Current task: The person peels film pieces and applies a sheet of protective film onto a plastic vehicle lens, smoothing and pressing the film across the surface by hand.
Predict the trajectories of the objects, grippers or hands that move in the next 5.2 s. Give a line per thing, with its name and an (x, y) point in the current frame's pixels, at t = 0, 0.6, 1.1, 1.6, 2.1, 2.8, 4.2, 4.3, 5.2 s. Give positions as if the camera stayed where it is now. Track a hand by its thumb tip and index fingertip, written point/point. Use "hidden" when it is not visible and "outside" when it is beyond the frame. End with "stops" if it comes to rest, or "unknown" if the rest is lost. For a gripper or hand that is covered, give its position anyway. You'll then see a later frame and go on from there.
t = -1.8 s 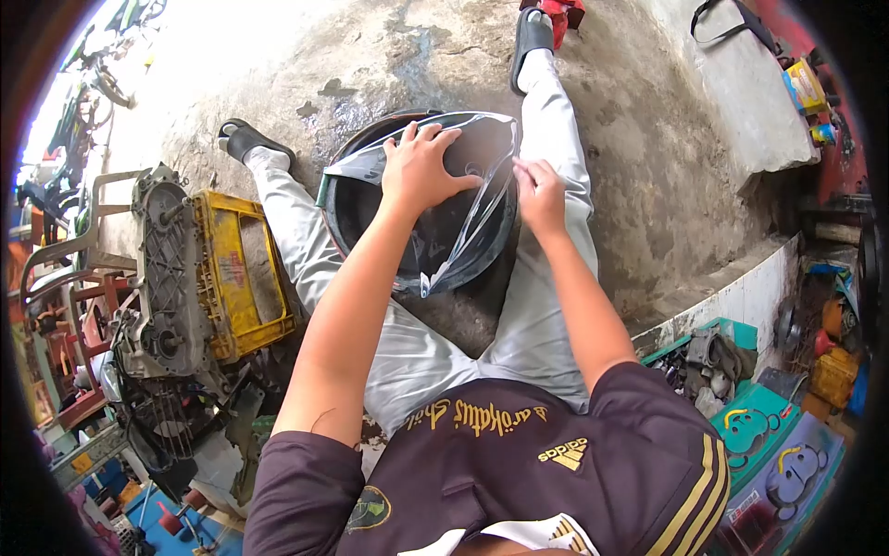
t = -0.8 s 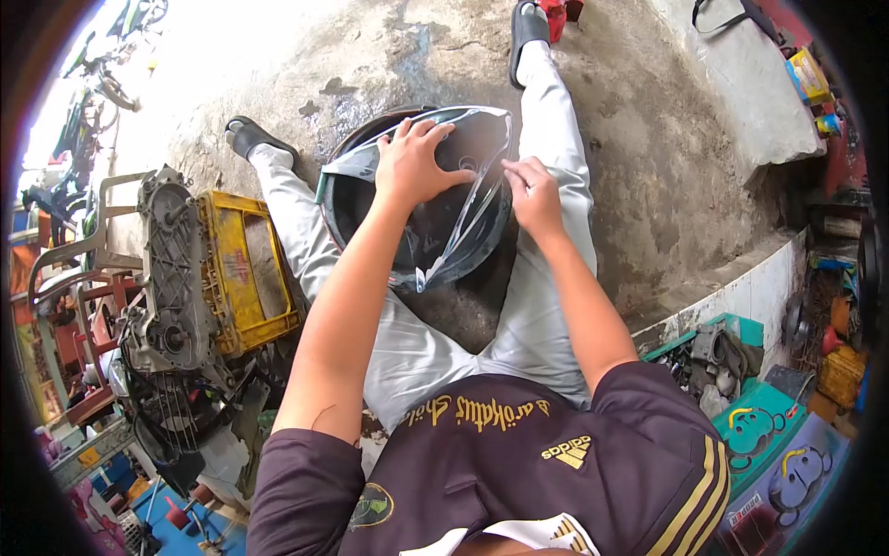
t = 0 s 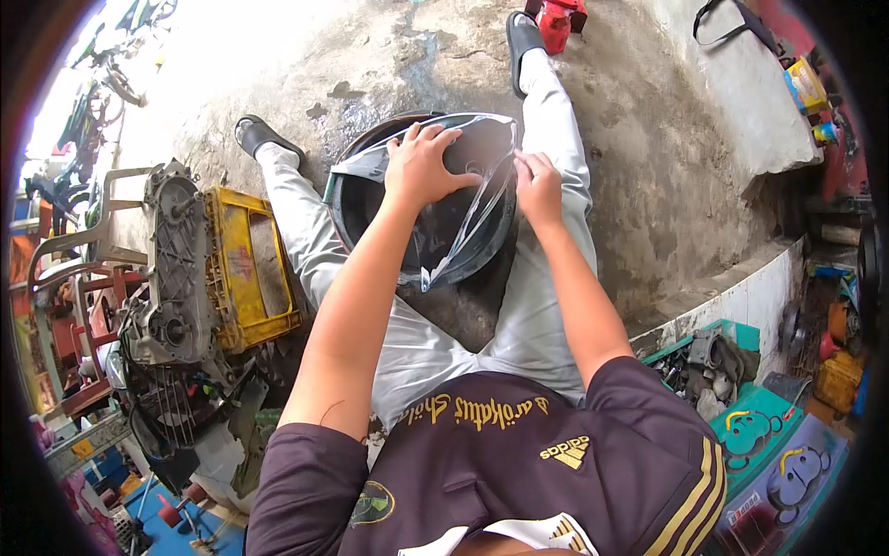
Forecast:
right hand: (518, 160)/(517, 154) (515, 165)/(514, 161) (517, 138)/(518, 136) (513, 160)/(516, 160) (514, 155)/(517, 156) (518, 146)/(519, 147) (517, 145)/(518, 144) (515, 155)/(515, 153) (515, 171)/(515, 168)

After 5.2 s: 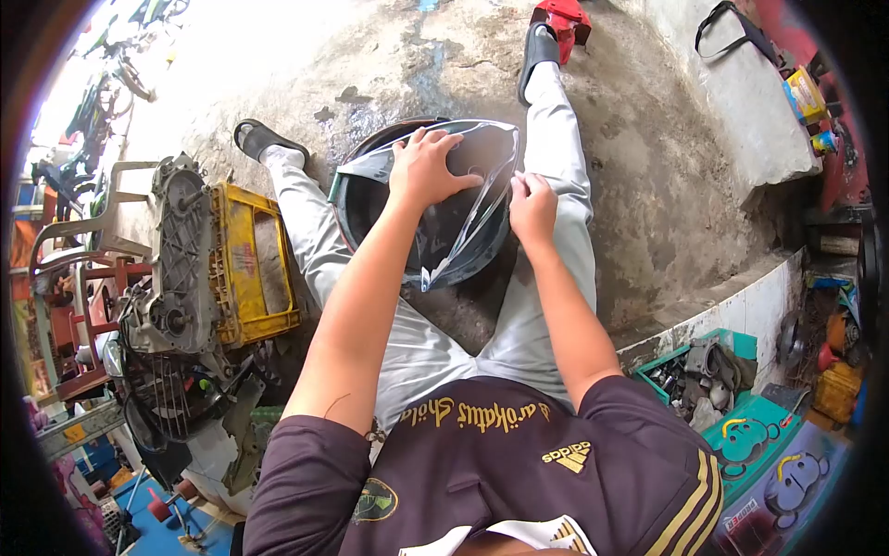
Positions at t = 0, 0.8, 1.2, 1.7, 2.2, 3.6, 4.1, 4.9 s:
right hand: (516, 177)/(516, 174) (514, 146)/(516, 147) (516, 139)/(517, 145) (519, 133)/(519, 136) (515, 152)/(518, 152) (522, 163)/(518, 156) (520, 165)/(517, 157) (520, 151)/(519, 147)

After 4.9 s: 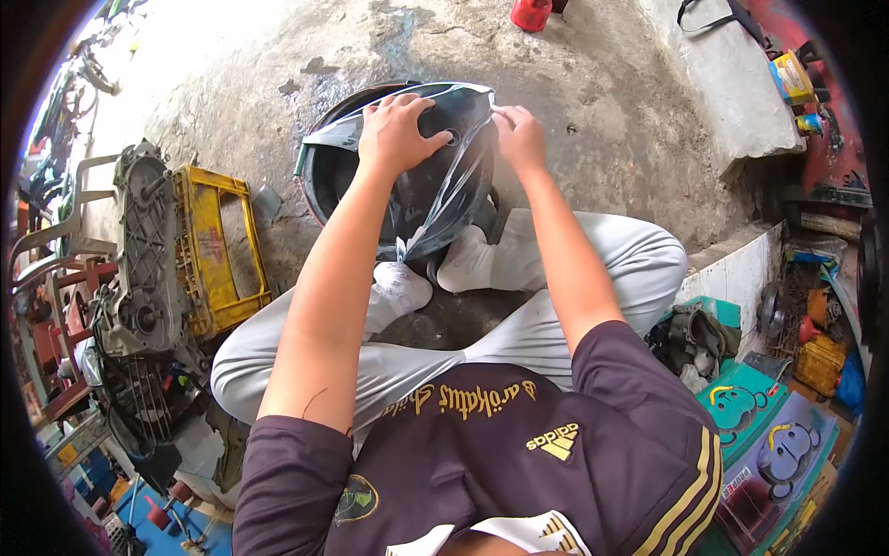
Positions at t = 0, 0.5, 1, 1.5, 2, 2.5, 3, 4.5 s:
right hand: (498, 114)/(496, 110) (497, 110)/(497, 106) (495, 102)/(494, 100) (496, 91)/(496, 92) (494, 95)/(495, 96) (496, 123)/(496, 122) (496, 135)/(495, 130) (494, 122)/(496, 120)

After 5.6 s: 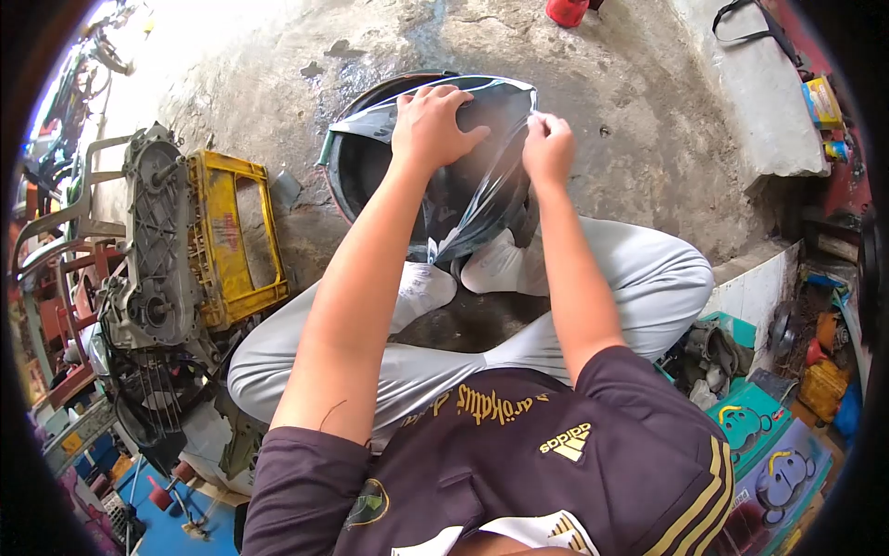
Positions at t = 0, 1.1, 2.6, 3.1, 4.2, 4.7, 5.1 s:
right hand: (531, 116)/(534, 115) (532, 133)/(532, 128) (538, 99)/(538, 101) (539, 91)/(538, 91) (536, 98)/(539, 97) (535, 121)/(536, 118) (532, 141)/(532, 136)

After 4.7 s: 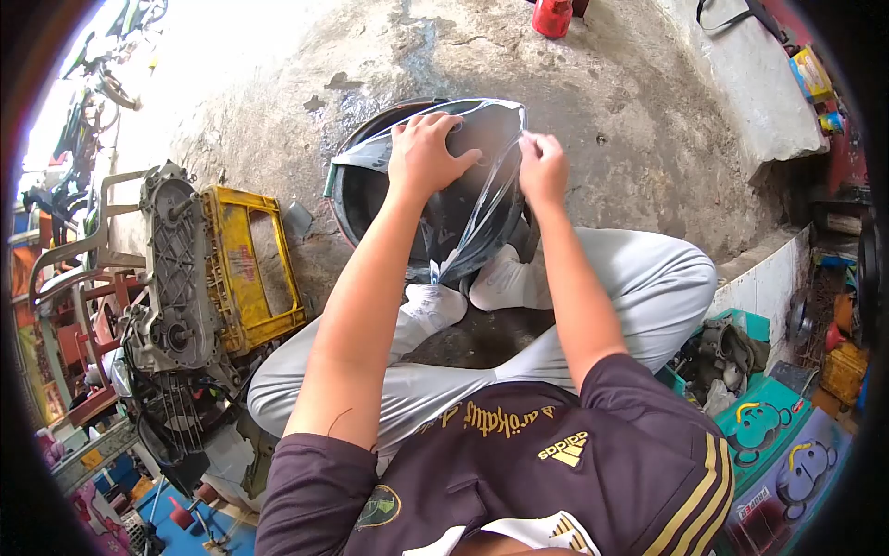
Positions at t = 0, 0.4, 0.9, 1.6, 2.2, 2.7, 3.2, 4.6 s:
right hand: (524, 138)/(525, 135) (522, 158)/(523, 154) (525, 126)/(526, 124) (526, 154)/(526, 150) (521, 144)/(524, 141) (526, 121)/(527, 118) (524, 109)/(522, 107) (523, 147)/(524, 143)

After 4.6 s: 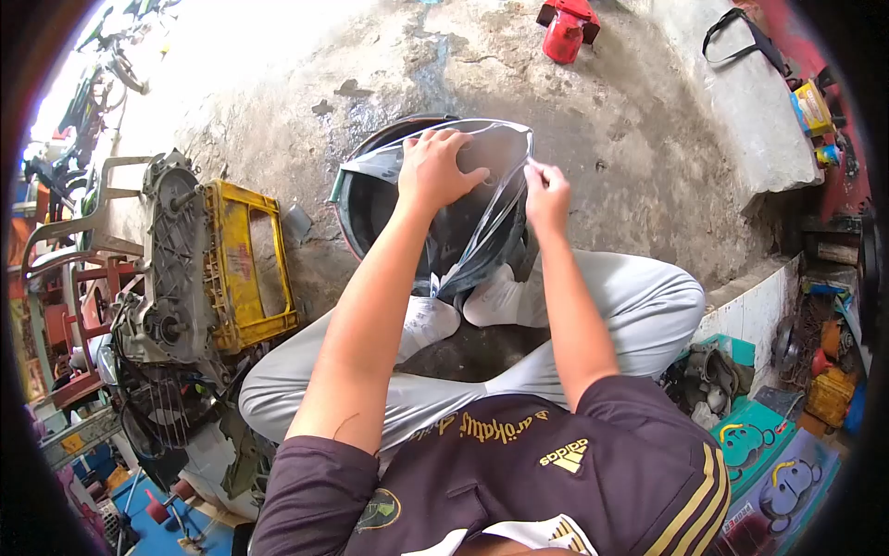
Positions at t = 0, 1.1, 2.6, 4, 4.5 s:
right hand: (528, 170)/(529, 166) (531, 149)/(533, 146) (533, 137)/(533, 133) (528, 165)/(530, 160) (533, 137)/(535, 132)

